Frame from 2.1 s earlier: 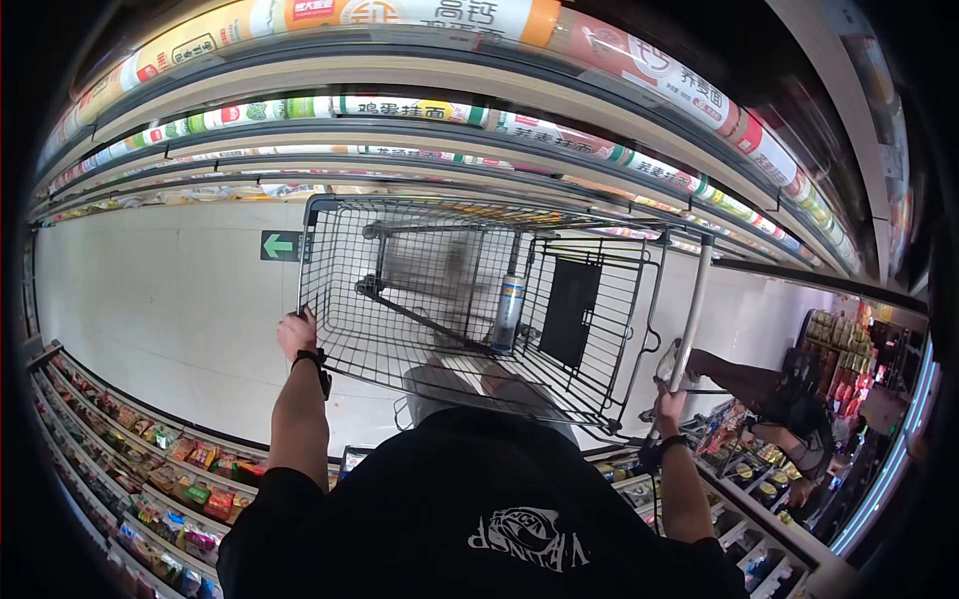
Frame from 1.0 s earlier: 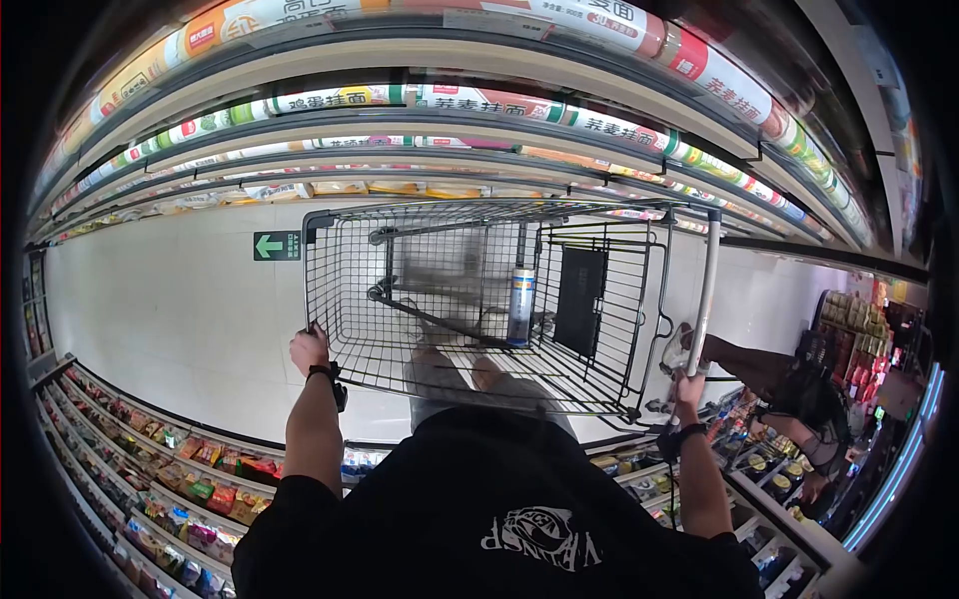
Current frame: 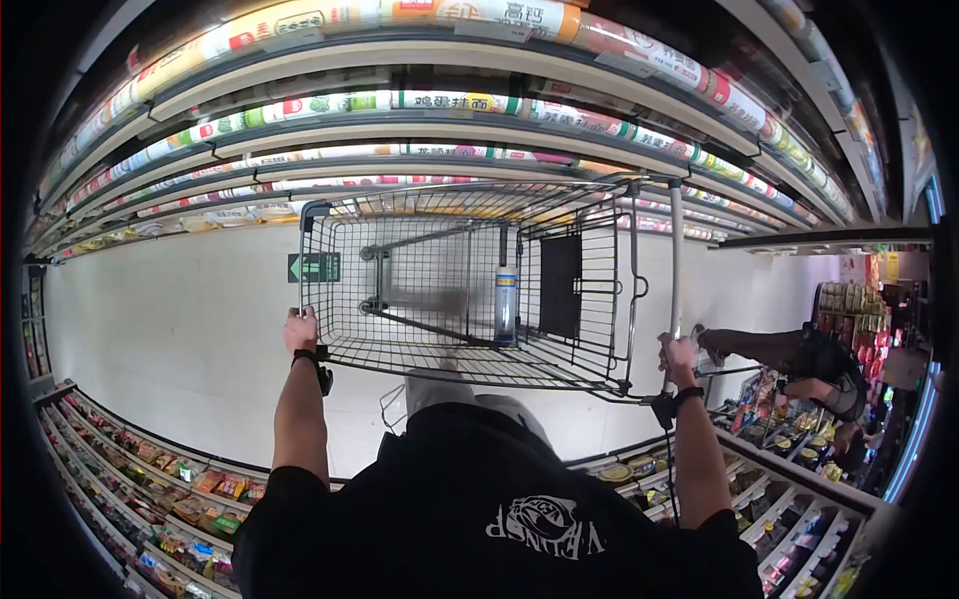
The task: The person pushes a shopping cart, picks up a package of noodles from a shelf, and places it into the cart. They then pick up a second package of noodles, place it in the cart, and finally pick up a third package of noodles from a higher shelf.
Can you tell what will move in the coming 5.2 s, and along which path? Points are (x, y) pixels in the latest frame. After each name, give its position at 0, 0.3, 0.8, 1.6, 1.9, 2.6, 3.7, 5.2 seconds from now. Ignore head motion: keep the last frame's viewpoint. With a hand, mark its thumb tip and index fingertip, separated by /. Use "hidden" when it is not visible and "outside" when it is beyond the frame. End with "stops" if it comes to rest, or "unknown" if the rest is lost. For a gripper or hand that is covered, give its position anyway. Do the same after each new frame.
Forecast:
metal wire shopping cart: (472, 282) (450, 297) (399, 314) (282, 296) (241, 310) (166, 345) (97, 346) (76, 309)
left hand: (308, 306)/(301, 314) (297, 334)/(272, 332) (293, 353)/(267, 343) (233, 340)/(238, 340) (215, 352)/(210, 346) (223, 400)/(230, 391) (145, 402)/(144, 385) (107, 384)/(114, 362)
right hand: (660, 337)/(665, 347) (645, 337)/(646, 348) (595, 380)/(595, 383) (462, 363)/(465, 373) (390, 358)/(394, 367) (263, 363)/(274, 374) (138, 358)/(139, 368) (100, 307)/(101, 316)

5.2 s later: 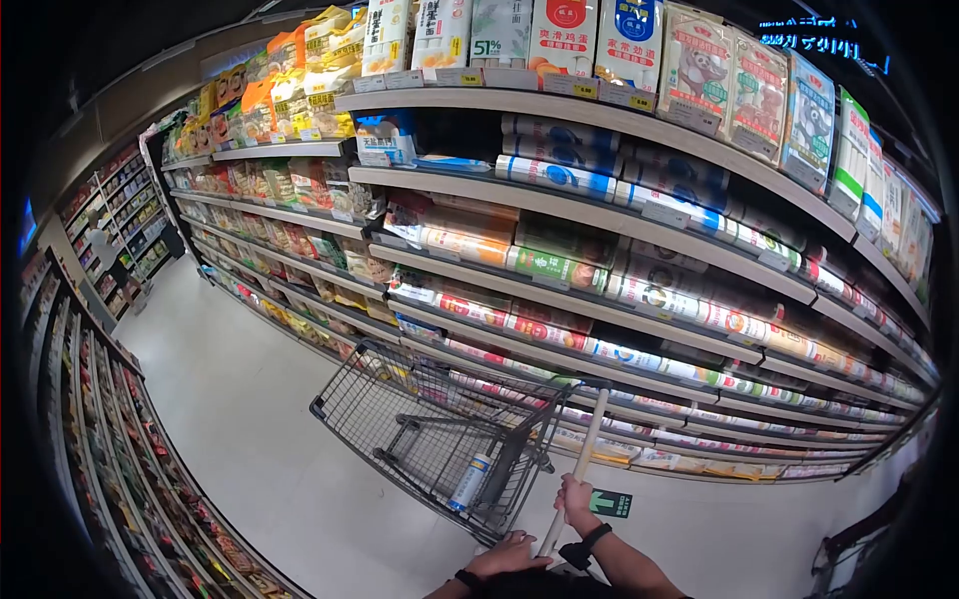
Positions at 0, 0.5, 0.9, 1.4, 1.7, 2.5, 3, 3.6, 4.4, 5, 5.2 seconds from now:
metal wire shopping cart: (450, 442) (453, 441) (458, 439) (457, 442) (462, 435) (473, 440) (483, 441) (507, 445) (523, 463) (572, 489) (600, 496)
left hand: (551, 563)/(531, 538) (556, 555)/(526, 522) (558, 552)/(533, 534) (554, 554)/(541, 540) (556, 552)/(554, 543) (554, 559)/(542, 536) (560, 554)/(541, 507) (568, 556)/(538, 508) (484, 537)/(480, 522) (486, 539)/(487, 524) (513, 548)/(510, 534)
right hand: (565, 475)/(566, 485) (572, 471)/(574, 480) (576, 467)/(576, 477) (577, 468)/(577, 477) (578, 469)/(578, 478) (582, 469)/(579, 481) (583, 467)/(581, 481) (589, 469)/(585, 483) (625, 483)/(621, 498) (681, 509)/(674, 526) (702, 514)/(693, 530)

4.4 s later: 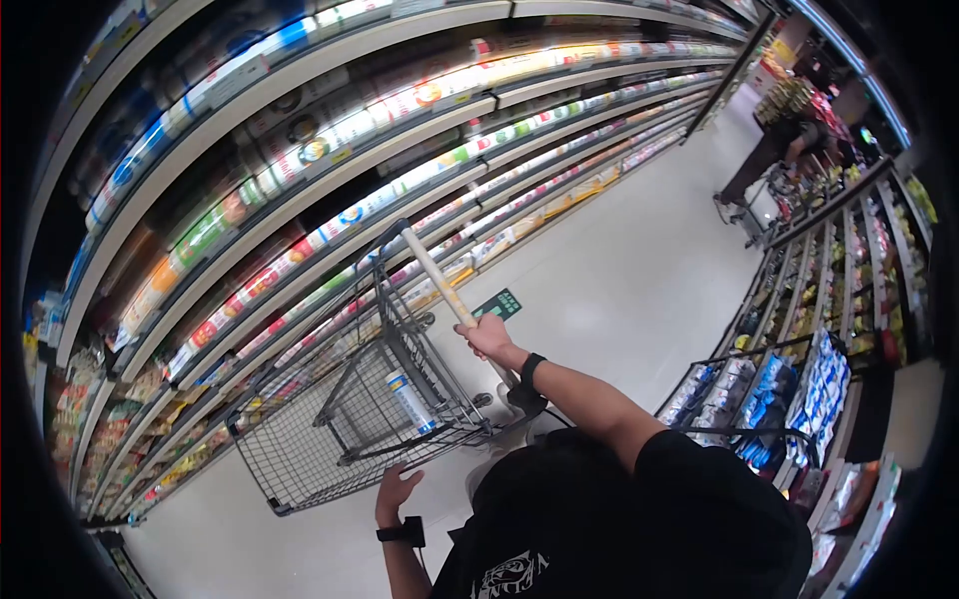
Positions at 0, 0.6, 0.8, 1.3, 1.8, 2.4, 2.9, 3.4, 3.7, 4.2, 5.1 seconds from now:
metal wire shopping cart: (360, 407) (426, 372) (455, 353) (505, 313) (522, 279) (587, 233) (616, 224) (641, 201) (643, 200) (677, 181) (702, 164)
left hand: (421, 474)/(407, 463) (429, 465)/(417, 453) (453, 451)/(439, 441) (504, 414)/(488, 413) (540, 378)/(529, 379) (585, 329)/(569, 332) (610, 314)/(593, 317) (658, 271)/(640, 282) (647, 286)/(640, 285) (682, 254)/(670, 255) (713, 218)/(701, 222)
right hand: (458, 328)/(470, 343) (537, 300)/(549, 319) (565, 285)/(572, 303) (612, 251)/(620, 269) (635, 223)/(643, 240) (662, 192)/(669, 207) (684, 181)/(690, 195) (697, 170)/(701, 183) (703, 165)/(708, 177) (718, 156)/(723, 166) (733, 144)/(737, 152)

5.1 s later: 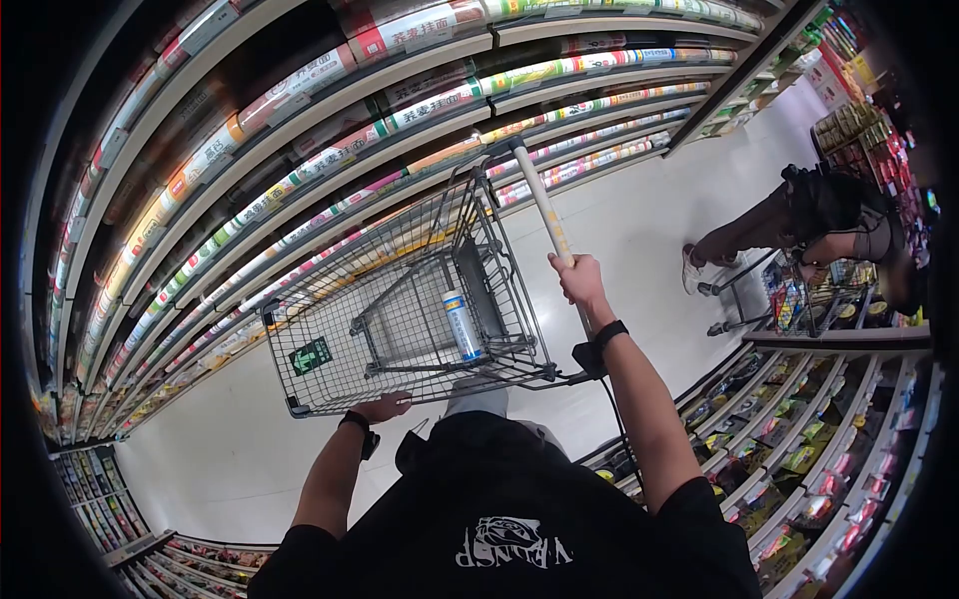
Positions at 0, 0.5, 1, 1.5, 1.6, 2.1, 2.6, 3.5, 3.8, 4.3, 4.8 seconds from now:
metal wire shopping cart: (412, 311) (426, 292) (440, 284) (456, 276) (462, 273) (489, 265) (522, 248) (557, 233) (565, 232) (579, 229) (605, 209)
left hand: (410, 407)/(409, 396) (432, 378)/(431, 376) (457, 361)/(452, 356) (485, 353)/(485, 342) (498, 350)/(496, 341) (533, 333)/(525, 330) (595, 298)/(575, 297) (632, 283)/(621, 280) (644, 278)/(631, 277) (667, 260)/(642, 263) (674, 223)/(664, 234)
right hand: (552, 257)/(562, 278) (571, 219)/(582, 240) (590, 196)/(600, 215) (626, 179)/(636, 197) (633, 176)/(642, 194) (658, 166)/(668, 184) (681, 157)/(690, 175) (719, 141)/(728, 156) (725, 139)/(733, 154) (730, 137)/(739, 152) (741, 142)/(749, 157)

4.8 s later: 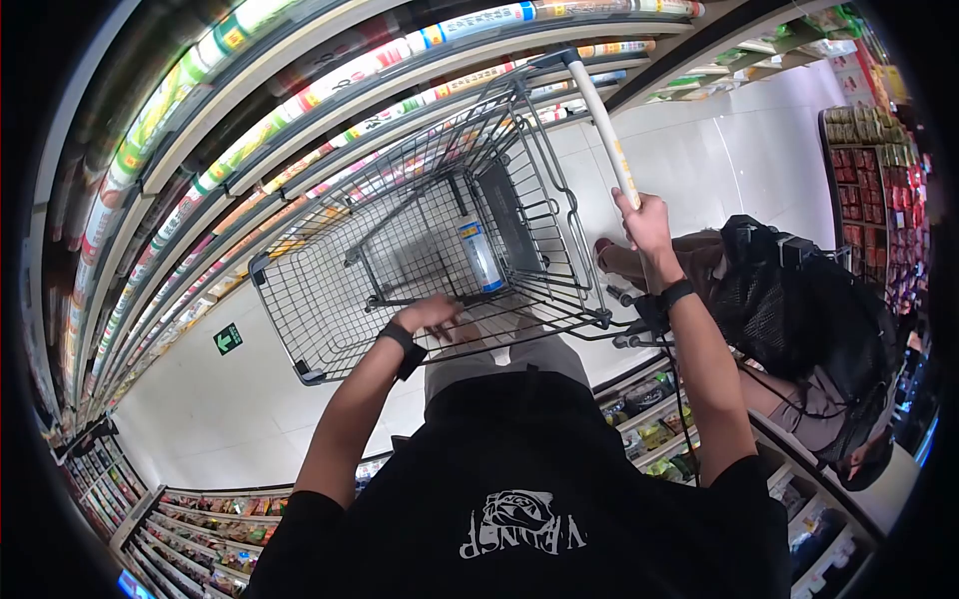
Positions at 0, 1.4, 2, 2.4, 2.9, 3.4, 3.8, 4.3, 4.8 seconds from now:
metal wire shopping cart: (432, 240) (435, 219) (439, 235) (439, 235) (439, 235) (439, 235) (439, 235) (429, 235) (442, 234)
blue and white noodle package: (481, 256) (477, 222) (514, 144) (513, 37) (482, 10) (467, 15) (471, 13) outside outside
left hand: (462, 310)/(457, 315) (490, 236)/(491, 241) (517, 142)/(513, 128) (451, 28)/(451, 34) (417, 23)/(413, 17) (413, 25)/(405, 22) (433, 40)/(415, 27) (417, 337)/(401, 339) (429, 361)/(415, 350)
right hand: (616, 193)/(627, 221) (641, 183)/(658, 178) (542, 219)/(559, 180) (570, 58)/(577, 21) outside outside outside (566, 41)/(554, 3) (604, 159)/(620, 105)

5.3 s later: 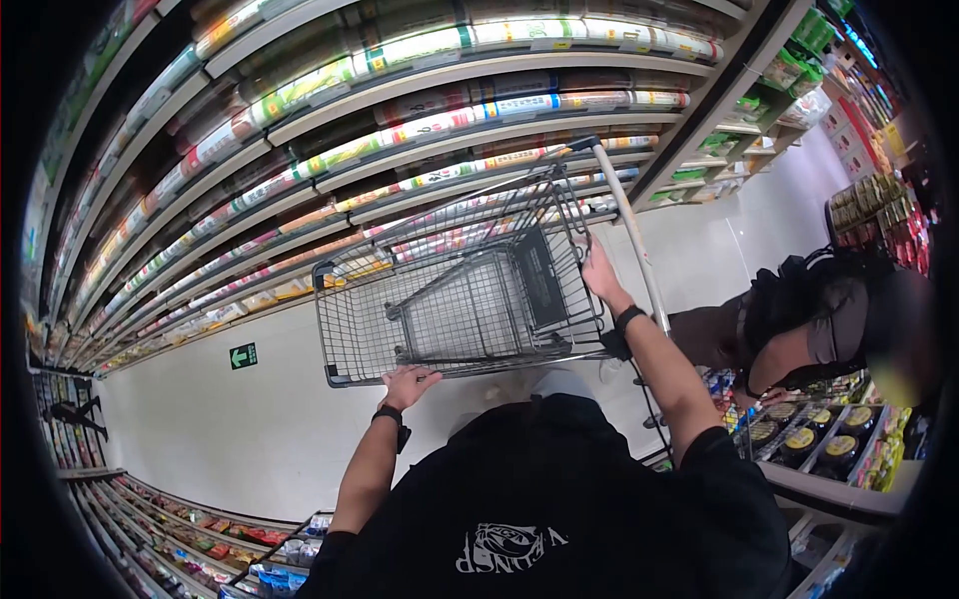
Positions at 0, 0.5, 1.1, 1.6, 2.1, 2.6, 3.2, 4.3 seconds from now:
metal wire shopping cart: (462, 292) (459, 292) (486, 282) (513, 269) (525, 261) (527, 263) (522, 266) (461, 288)
left hand: (440, 379)/(432, 376) (440, 386)/(432, 382) (457, 368)/(450, 366) (497, 360)/(489, 351) (520, 353)/(509, 345) (521, 353)/(511, 344) (512, 357)/(501, 348) (436, 384)/(429, 375)
right hand: (590, 257)/(579, 240) (587, 261)/(590, 257) (600, 233)/(607, 230) (630, 215)/(634, 218) (605, 221)/(606, 224) (598, 229)/(599, 227) (635, 221)/(642, 215) (568, 249)/(571, 271)

